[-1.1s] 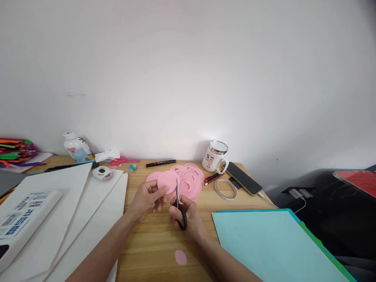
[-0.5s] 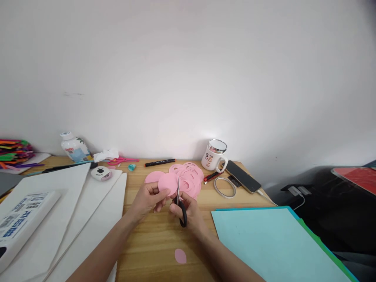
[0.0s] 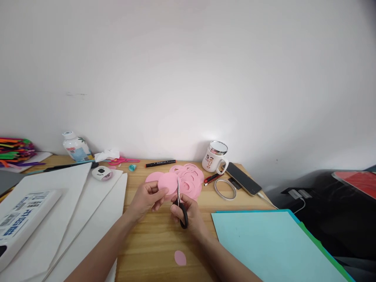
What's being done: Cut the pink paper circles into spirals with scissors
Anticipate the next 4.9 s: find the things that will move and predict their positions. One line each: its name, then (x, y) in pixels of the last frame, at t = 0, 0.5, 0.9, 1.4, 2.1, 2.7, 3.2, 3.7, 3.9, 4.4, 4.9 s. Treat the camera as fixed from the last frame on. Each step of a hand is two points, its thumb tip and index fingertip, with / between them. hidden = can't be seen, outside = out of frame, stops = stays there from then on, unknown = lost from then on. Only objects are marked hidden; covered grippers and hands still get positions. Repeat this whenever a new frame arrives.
right hand: (170, 206)/(172, 204) (168, 207)/(173, 206) (168, 212)/(172, 203) (169, 208)/(171, 203) (168, 208)/(173, 207) (167, 213)/(170, 203) (167, 210)/(171, 207) (166, 212)/(170, 209) (166, 215)/(170, 206) (167, 213)/(171, 207) (168, 211)/(172, 208)

